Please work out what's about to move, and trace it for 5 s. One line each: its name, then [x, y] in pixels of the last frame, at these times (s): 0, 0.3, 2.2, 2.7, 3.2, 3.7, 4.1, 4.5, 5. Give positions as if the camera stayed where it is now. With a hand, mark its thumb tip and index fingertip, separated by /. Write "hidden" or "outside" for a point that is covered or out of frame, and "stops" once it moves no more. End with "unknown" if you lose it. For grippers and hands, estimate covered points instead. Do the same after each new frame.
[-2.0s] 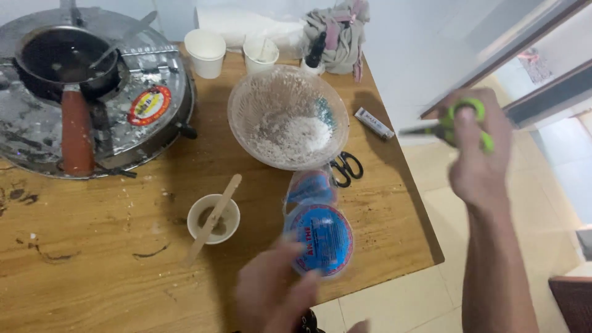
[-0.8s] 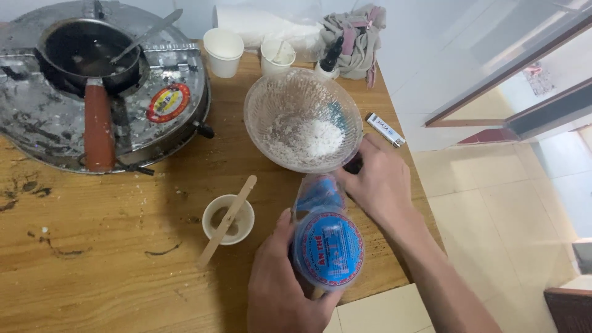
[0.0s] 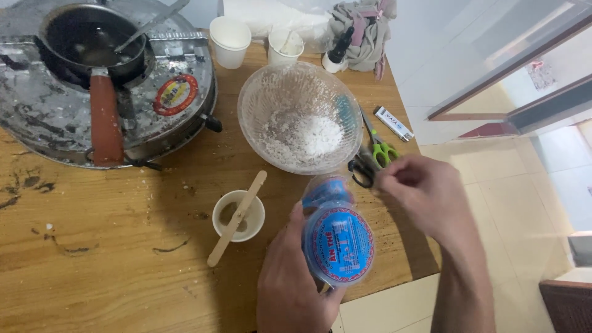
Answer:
slim metal utility knife: [369, 166] [457, 202] [442, 250] [439, 229] [446, 225] [448, 221] [446, 216] [450, 226] [449, 225]
left hand: [352, 286]/[294, 211] [349, 280]/[294, 212] [348, 283]/[309, 215] [352, 282]/[304, 214] [349, 279]/[304, 213] [354, 282]/[307, 212] [351, 278]/[314, 214] [351, 274]/[317, 212] [354, 266]/[317, 213]
right hand: [392, 185]/[389, 187] [473, 210]/[475, 202] [483, 252]/[489, 264] [503, 231]/[494, 238] [479, 228]/[468, 239] [498, 217]/[474, 230] [442, 217]/[429, 210] [452, 224]/[432, 218] [454, 221]/[431, 222]

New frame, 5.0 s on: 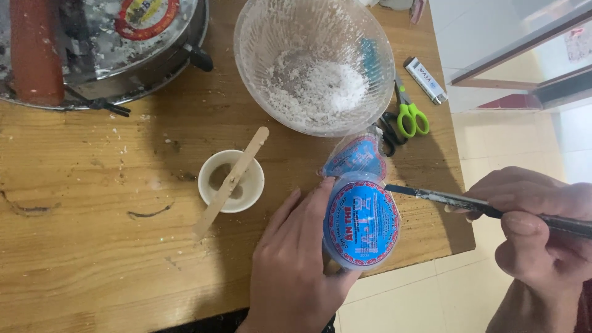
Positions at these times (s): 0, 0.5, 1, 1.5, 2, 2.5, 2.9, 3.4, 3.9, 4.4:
slim metal utility knife: [500, 213] [499, 196] [516, 175] [499, 233] [445, 258] [456, 256] [465, 253] [463, 256] [491, 212] [489, 232]
left hand: [367, 248]/[330, 184] [362, 252]/[329, 184] [354, 256]/[332, 184] [369, 248]/[332, 185] [377, 247]/[333, 185] [370, 246]/[332, 185] [371, 245]/[329, 185] [364, 242]/[329, 185] [371, 244]/[329, 188] [362, 243]/[330, 188]
right hand: [512, 210]/[471, 205] [515, 188]/[481, 198] [504, 175]/[507, 168] [493, 241]/[472, 220] [455, 267]/[447, 249] [476, 250]/[453, 245] [478, 240]/[451, 237] [472, 234]/[443, 238] [464, 187]/[458, 189] [468, 208]/[441, 225]

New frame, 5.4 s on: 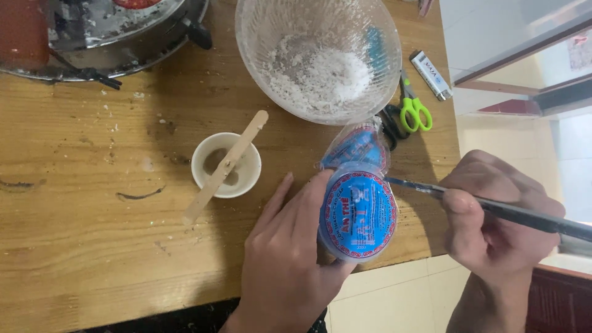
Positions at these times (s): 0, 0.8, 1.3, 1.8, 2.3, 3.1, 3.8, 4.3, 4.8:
slim metal utility knife: [490, 207] [493, 212] [489, 213] [494, 221] [499, 232] [494, 228] [488, 204] [483, 195] [518, 180]
right hand: [450, 189]/[455, 208] [450, 194]/[456, 214] [459, 198]/[462, 211] [459, 206]/[467, 227] [476, 217]/[478, 237] [468, 211]/[478, 234] [443, 186]/[450, 208] [432, 178]/[440, 198] [524, 164]/[496, 191]

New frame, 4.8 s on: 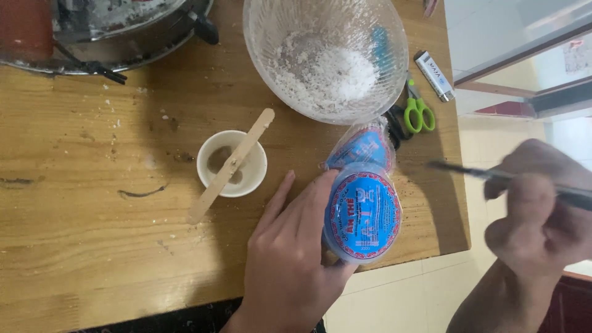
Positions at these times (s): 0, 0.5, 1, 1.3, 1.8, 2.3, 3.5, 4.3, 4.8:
slim metal utility knife: [523, 183] [439, 157] [404, 151] stops
piece of blue plastic seal film: hidden hidden hidden hidden hidden [380, 214] [375, 255] [370, 287] [354, 292]
left hand: [353, 236]/[333, 177] [366, 232]/[336, 177] [379, 226]/[334, 176] [379, 229]/[334, 176] [365, 218]/[331, 175] [373, 230]/[330, 174] [366, 230]/[330, 176] [363, 246]/[331, 181] [386, 252]/[332, 180]
right hand: [528, 168]/[498, 193] [435, 136]/[430, 117] [373, 241]/[404, 186] [358, 238]/[393, 193] [356, 229]/[384, 186] [383, 189]/[386, 189] [376, 276]/[376, 279] [363, 312]/[367, 331] [351, 312]/outside

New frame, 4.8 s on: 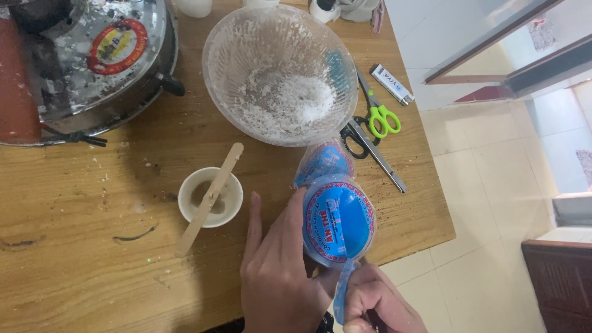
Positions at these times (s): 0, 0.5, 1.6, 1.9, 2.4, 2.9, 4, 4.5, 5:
piece of blue plastic seal film: [343, 290] [344, 289] [365, 258] [378, 242] [405, 256] [517, 180] [402, 60] [369, 134] [364, 156]
left hand: [356, 248]/[302, 191] [366, 251]/[302, 193] [359, 246]/[302, 192] [352, 245]/[302, 193] [347, 246]/[303, 193] [344, 250]/[299, 193] [356, 253]/[288, 175] [351, 250]/[294, 181] [360, 230]/[299, 186]
right hand: [342, 309]/[351, 329] [350, 314]/[348, 326] [360, 267]/[365, 266] [364, 269]/[360, 272] [398, 288]/[398, 283] [489, 198]/[488, 198] [424, 78]/[424, 75] [388, 155]/[393, 153] [380, 239]/[379, 233]

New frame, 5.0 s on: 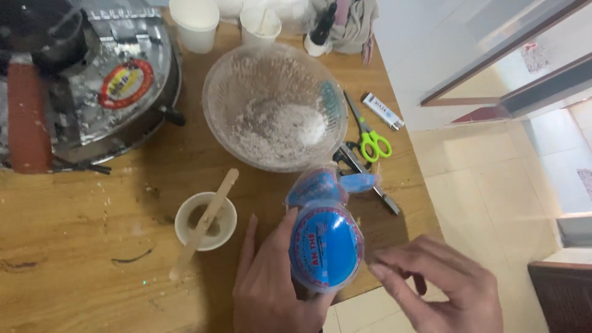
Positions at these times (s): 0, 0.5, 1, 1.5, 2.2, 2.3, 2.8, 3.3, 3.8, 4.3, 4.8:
blue plastic tub with printed seal: [327, 247] [325, 255] [324, 257] [319, 255] [323, 255] [322, 254] [328, 258] [328, 258] [319, 259] [328, 263] [330, 265]
left hand: [351, 256]/[291, 212] [335, 252]/[299, 226] [317, 248]/[305, 229] [322, 252]/[301, 221] [329, 254]/[301, 221] [325, 253]/[300, 222] [325, 253]/[307, 225] [303, 263]/[312, 228] [311, 257]/[301, 223] [323, 253]/[312, 231] [303, 265]/[322, 233]
right hand: [369, 266]/[368, 259] [359, 261]/[364, 264] [367, 239]/[375, 269] [363, 255]/[369, 258] [375, 257]/[376, 259] [380, 257]/[384, 259] [362, 257]/[383, 263] [358, 257]/[379, 263] [385, 242]/[402, 251] [362, 257]/[380, 263] [361, 261]/[378, 264]

